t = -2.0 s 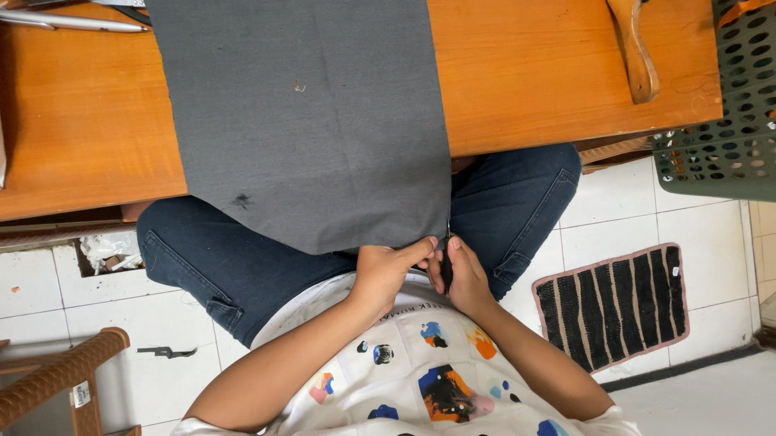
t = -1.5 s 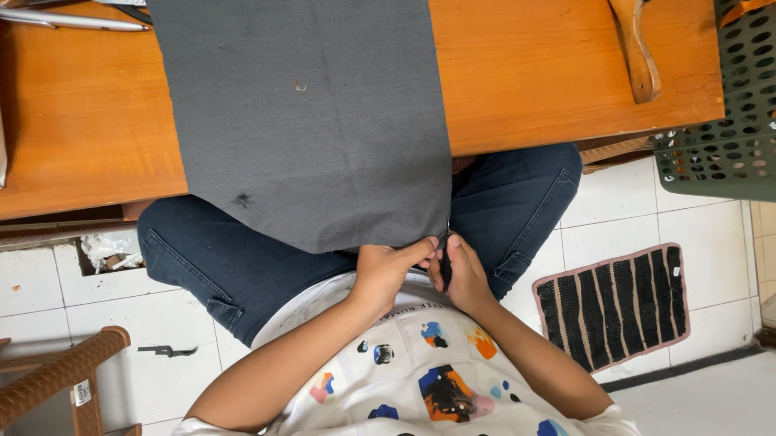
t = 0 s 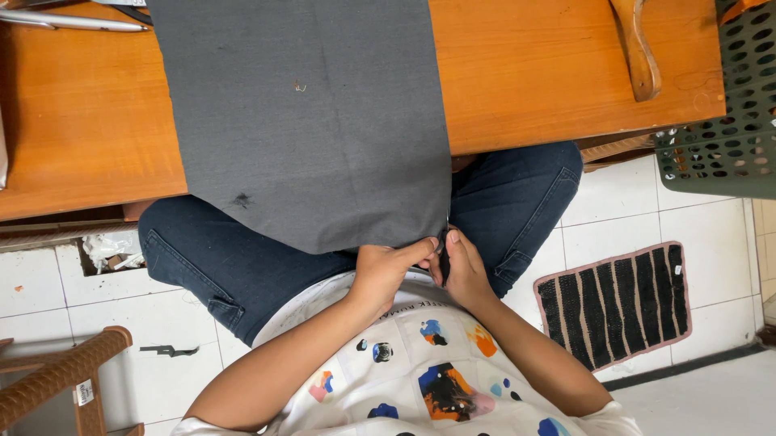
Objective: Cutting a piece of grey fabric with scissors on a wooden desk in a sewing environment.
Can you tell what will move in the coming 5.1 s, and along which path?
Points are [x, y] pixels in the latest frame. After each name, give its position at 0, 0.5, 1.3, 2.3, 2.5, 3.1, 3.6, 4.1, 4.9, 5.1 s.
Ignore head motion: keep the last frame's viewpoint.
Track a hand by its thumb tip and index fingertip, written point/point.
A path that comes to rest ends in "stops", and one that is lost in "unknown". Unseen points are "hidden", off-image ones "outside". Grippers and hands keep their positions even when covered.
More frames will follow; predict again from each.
small black thread snips: [445, 251] [445, 249] [445, 246] [445, 242] [445, 241] [444, 237] [446, 235] stops
right hand: [456, 232]/[430, 251] [456, 229]/[430, 250] [455, 227]/[427, 252] [456, 224]/[430, 251] [456, 224]/[430, 245] [457, 224]/[432, 245] [456, 221]/[433, 245] [456, 218]/[433, 244] stops

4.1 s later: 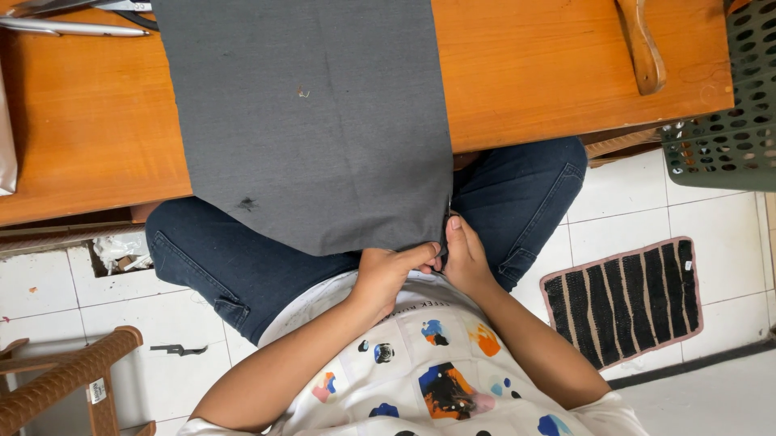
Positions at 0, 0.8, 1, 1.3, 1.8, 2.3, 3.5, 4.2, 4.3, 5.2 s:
small black thread snips: [447, 233] [447, 230] [448, 229] [449, 227] [449, 223] [450, 219] [449, 213] [451, 207] stops
left hand: [443, 251]/[437, 253] [446, 249]/[438, 254] [446, 248]/[438, 253] [443, 252]/[434, 255] [440, 256]/[431, 259] [441, 258]/[430, 261] [440, 258]/[430, 260] [439, 259]/[430, 262] [438, 263]/[429, 264] [438, 266]/[427, 267]
right hand: [457, 217]/[435, 243] [460, 212]/[438, 238] [460, 213]/[437, 241] [461, 209]/[438, 240] [461, 205]/[438, 234] [462, 203]/[437, 229] [465, 198]/[435, 211] [463, 193]/[438, 212] [464, 194]/[440, 214] [464, 192]/[435, 207]

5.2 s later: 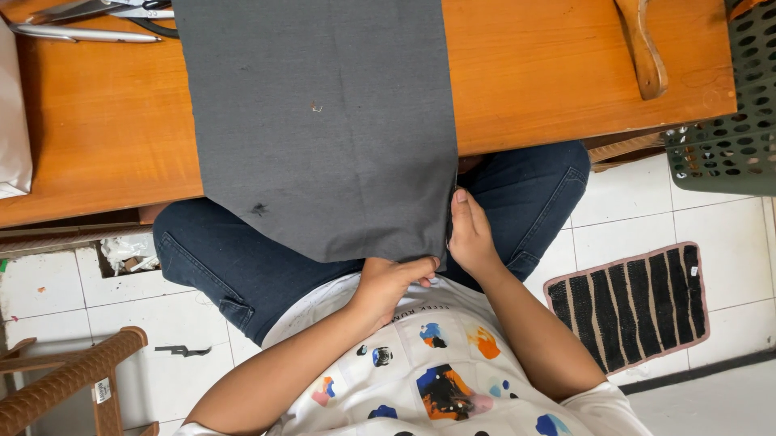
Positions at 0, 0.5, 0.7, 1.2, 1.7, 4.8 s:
grey fabric piece: [324, 122] [325, 124] [324, 124] [326, 126] [326, 126] [348, 137]
small black thread snips: [453, 206] [454, 204] [454, 202] [454, 199] [455, 198] [477, 225]
left hand: [440, 267]/[430, 269] [441, 269]/[430, 270] [440, 270]/[429, 270] [438, 272]/[429, 273] [438, 272]/[429, 276] outside
right hand: [467, 195]/[438, 209] [467, 196]/[440, 210] [470, 192]/[441, 205] [468, 192]/[438, 204] [469, 190]/[439, 206] [446, 230]/[465, 226]

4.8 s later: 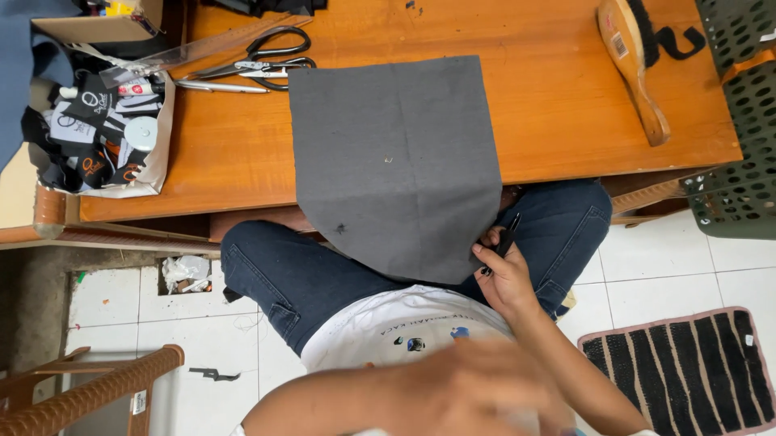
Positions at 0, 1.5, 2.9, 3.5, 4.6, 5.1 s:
grey fabric piece: [398, 163] [366, 97] [339, 108] [324, 120] [342, 129] [351, 116]
small black thread snips: [504, 241] [484, 163] [475, 146] [499, 135] [523, 129] [459, 23]
left hand: [520, 376]/[549, 389] [415, 118]/[418, 76] [413, 157]/[390, 112] [404, 163]/[381, 122] [461, 138]/[456, 133] [421, 49]/[419, 20]
right hand: [477, 244]/[493, 242] [465, 168]/[485, 164] [451, 142]/[473, 146] [465, 146]/[486, 147] [530, 111]/[507, 124] outside/[456, 42]

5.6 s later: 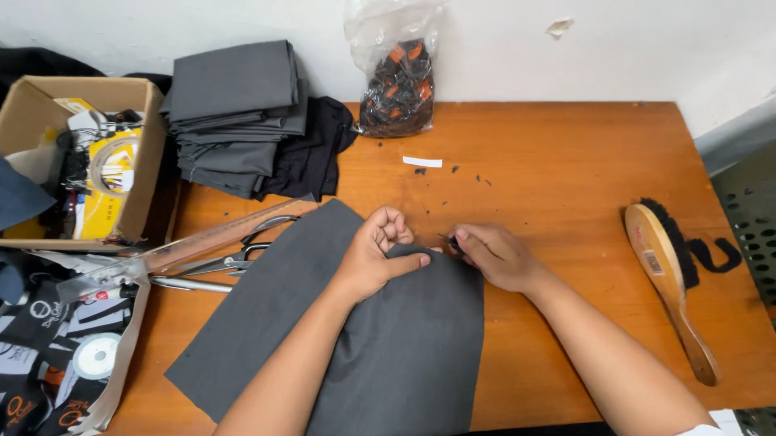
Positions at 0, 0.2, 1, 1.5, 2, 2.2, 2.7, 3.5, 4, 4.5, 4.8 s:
grey fabric piece: [346, 333] [350, 328] [352, 330] [351, 331] [348, 335] [342, 332] [352, 339] [355, 343] stops
small black thread snips: [453, 242] [451, 248] [446, 252] [450, 247] [474, 245] [485, 245] [487, 246] [486, 247] [477, 253] [474, 251] [474, 243]
left hand: [424, 260]/[402, 229] [426, 259]/[401, 229] [430, 259]/[403, 232] [429, 256]/[401, 231] [426, 257]/[406, 229] [416, 262]/[410, 218] [394, 242]/[394, 242] [411, 264]/[394, 243] [425, 277]/[417, 255] [425, 279]/[422, 255] [425, 275]/[423, 251]
right hand: [460, 222]/[464, 258] [456, 225]/[472, 261] [447, 231]/[473, 267] [455, 221]/[465, 261] [441, 264]/[471, 261] [449, 267]/[480, 262] [457, 274]/[485, 265] [451, 269]/[481, 262] [440, 268]/[473, 270] [440, 270]/[470, 271] [455, 246]/[465, 260]

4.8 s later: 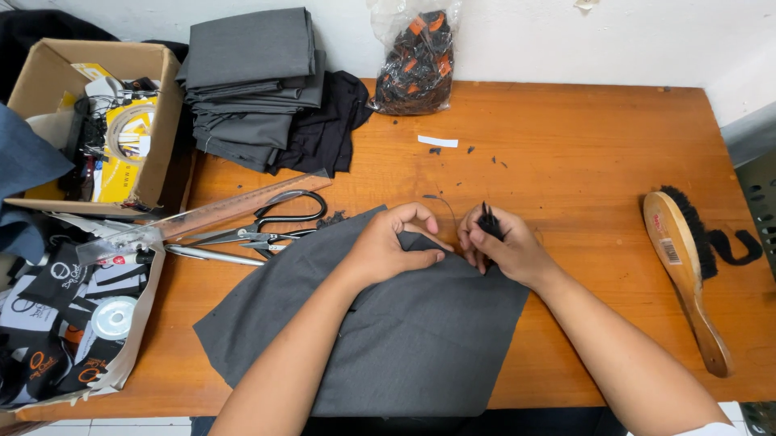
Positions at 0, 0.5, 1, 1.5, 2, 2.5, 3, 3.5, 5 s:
small black thread snips: [489, 226] [456, 239] [454, 240] [449, 236] [445, 237] [443, 238] [447, 238] [467, 234] [484, 234]
left hand: [438, 256]/[437, 232] [431, 244]/[426, 214] [430, 242]/[426, 212] [429, 237]/[422, 210] [430, 233]/[427, 213] [432, 233]/[427, 214] [435, 233]/[428, 214] [432, 239]/[423, 215] [296, 183]/[277, 173]
right hand: [469, 228]/[479, 243] [460, 221]/[469, 261] [459, 223]/[474, 262] [456, 224]/[470, 263] [454, 226]/[464, 262] [451, 228]/[461, 261] [461, 227]/[447, 254] [461, 229]/[467, 254] [455, 246]/[451, 236]

